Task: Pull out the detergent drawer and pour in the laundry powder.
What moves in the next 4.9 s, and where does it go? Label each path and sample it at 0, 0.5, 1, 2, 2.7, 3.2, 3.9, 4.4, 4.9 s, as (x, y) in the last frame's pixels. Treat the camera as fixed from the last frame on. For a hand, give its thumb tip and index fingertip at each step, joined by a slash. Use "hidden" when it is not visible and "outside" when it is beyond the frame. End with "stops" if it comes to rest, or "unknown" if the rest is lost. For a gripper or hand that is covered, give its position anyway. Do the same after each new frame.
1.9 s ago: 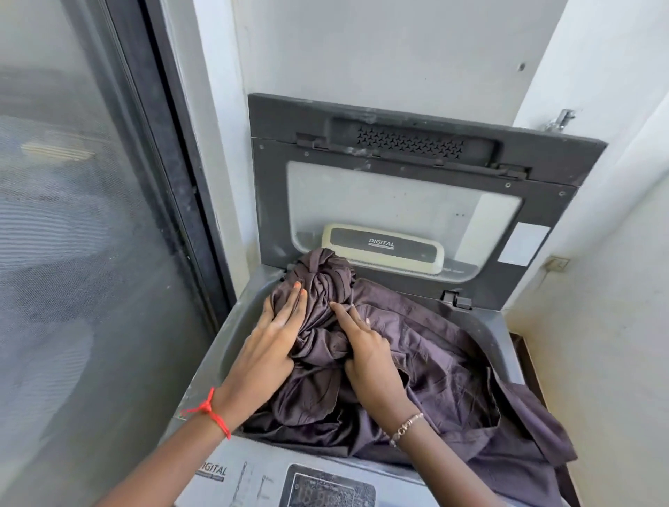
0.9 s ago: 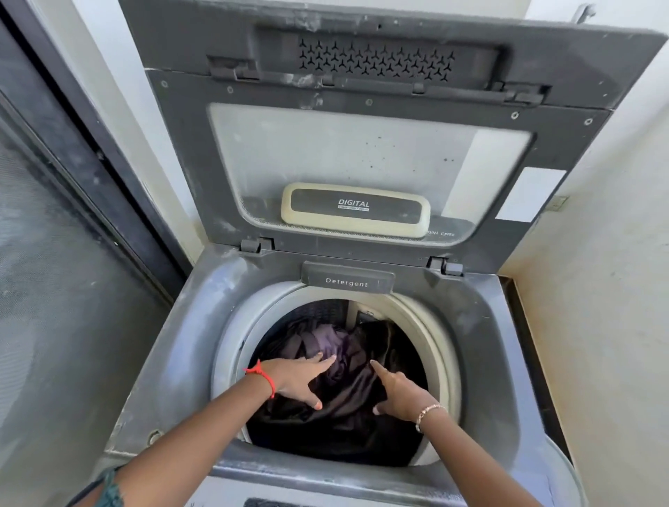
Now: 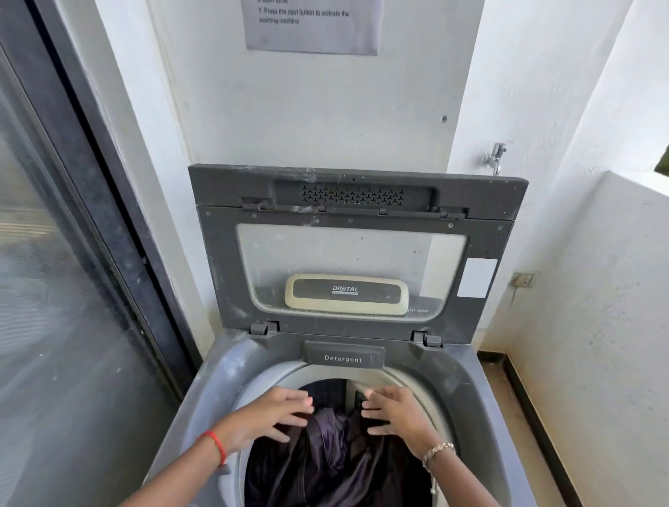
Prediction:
grey detergent drawer: (343, 356) (343, 356) (342, 349) (343, 349) (344, 372) stops
left hand: (312, 400)/(312, 396) (322, 339)/(316, 359) (320, 342)/(323, 354) (318, 342)/(320, 357) (317, 372)/(317, 390) (489, 350)/(482, 373) outside outside outside
right hand: (365, 395)/(363, 398) (359, 354)/(363, 362) (364, 347)/(370, 360) (364, 350)/(367, 359) (366, 384)/(370, 390) (506, 379)/(499, 379) outside outside outside

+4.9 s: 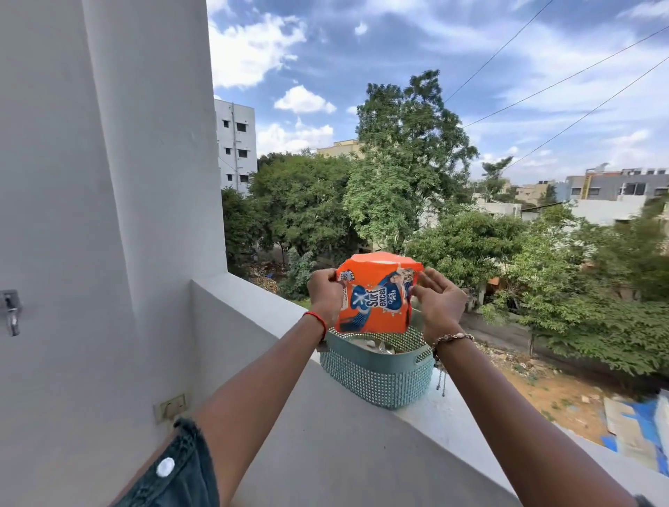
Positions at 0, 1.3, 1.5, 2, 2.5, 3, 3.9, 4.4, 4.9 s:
orange laundry powder packet: (376, 294) outside outside outside outside outside (345, 283) (381, 289) (383, 314)

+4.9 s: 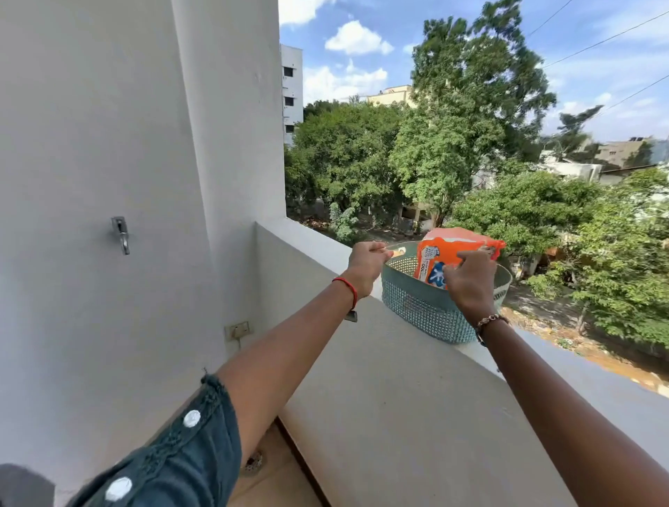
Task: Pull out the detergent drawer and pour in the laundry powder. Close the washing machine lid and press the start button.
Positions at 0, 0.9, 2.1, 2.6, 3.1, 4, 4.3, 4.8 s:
left hand: (391, 258)/(382, 251) outside outside outside outside unknown
right hand: (451, 269)/(451, 277) outside outside outside outside unknown

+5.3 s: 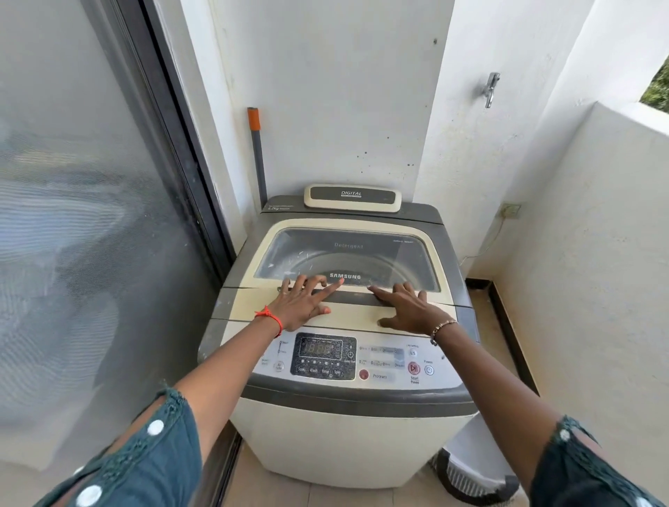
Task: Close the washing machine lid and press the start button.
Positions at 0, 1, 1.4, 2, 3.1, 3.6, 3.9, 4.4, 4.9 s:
left hand: (328, 307)/(339, 277) (338, 316)/(340, 280) (339, 315)/(341, 279) (338, 314)/(343, 282) (332, 303)/(337, 279) (329, 304)/(333, 279) (329, 313)/(338, 293) (328, 304)/(348, 312) (325, 312)/(341, 310)
right hand: (377, 321)/(370, 282) (423, 365)/(434, 303) (425, 372)/(437, 310) (425, 371)/(448, 302) (343, 357)/(383, 294) (304, 364)/(345, 297) (304, 364)/(345, 298) (326, 339)/(344, 317) (334, 343)/(350, 323)

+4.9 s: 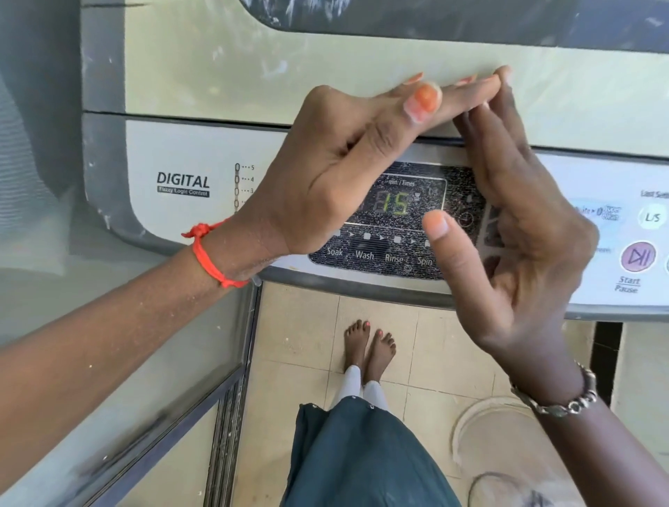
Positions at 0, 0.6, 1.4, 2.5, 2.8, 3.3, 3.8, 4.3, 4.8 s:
left hand: (409, 90)/(456, 75) (421, 91)/(475, 51) (472, 153)/outside (451, 122)/outside (447, 120)/outside (451, 122)/outside (454, 131)/outside (441, 150)/outside (334, 83)/outside
right hand: (432, 198)/(474, 120) (417, 201)/(478, 109) (622, 250)/outside (621, 256)/outside (623, 249)/outside (623, 247)/outside (614, 236)/outside (652, 248)/outside outside

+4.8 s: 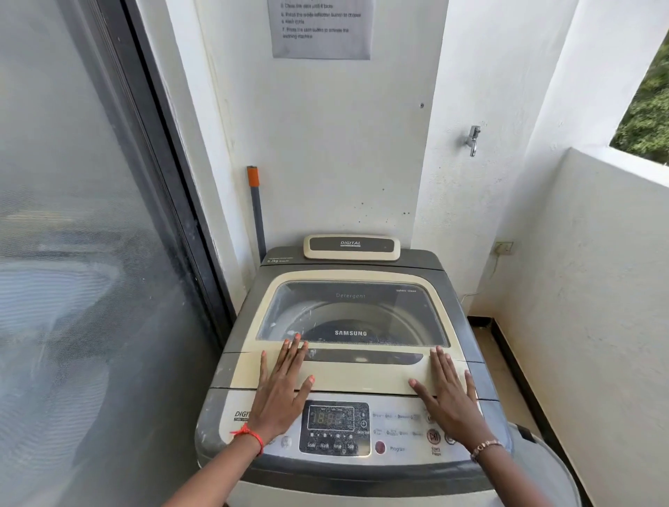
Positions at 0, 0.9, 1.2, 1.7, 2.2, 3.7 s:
right hand: (420, 385)/(437, 345) (409, 383)/(437, 347) (408, 381)/(434, 353) (406, 378)/(434, 358) (406, 379)/(434, 356) (399, 380)/(424, 347)

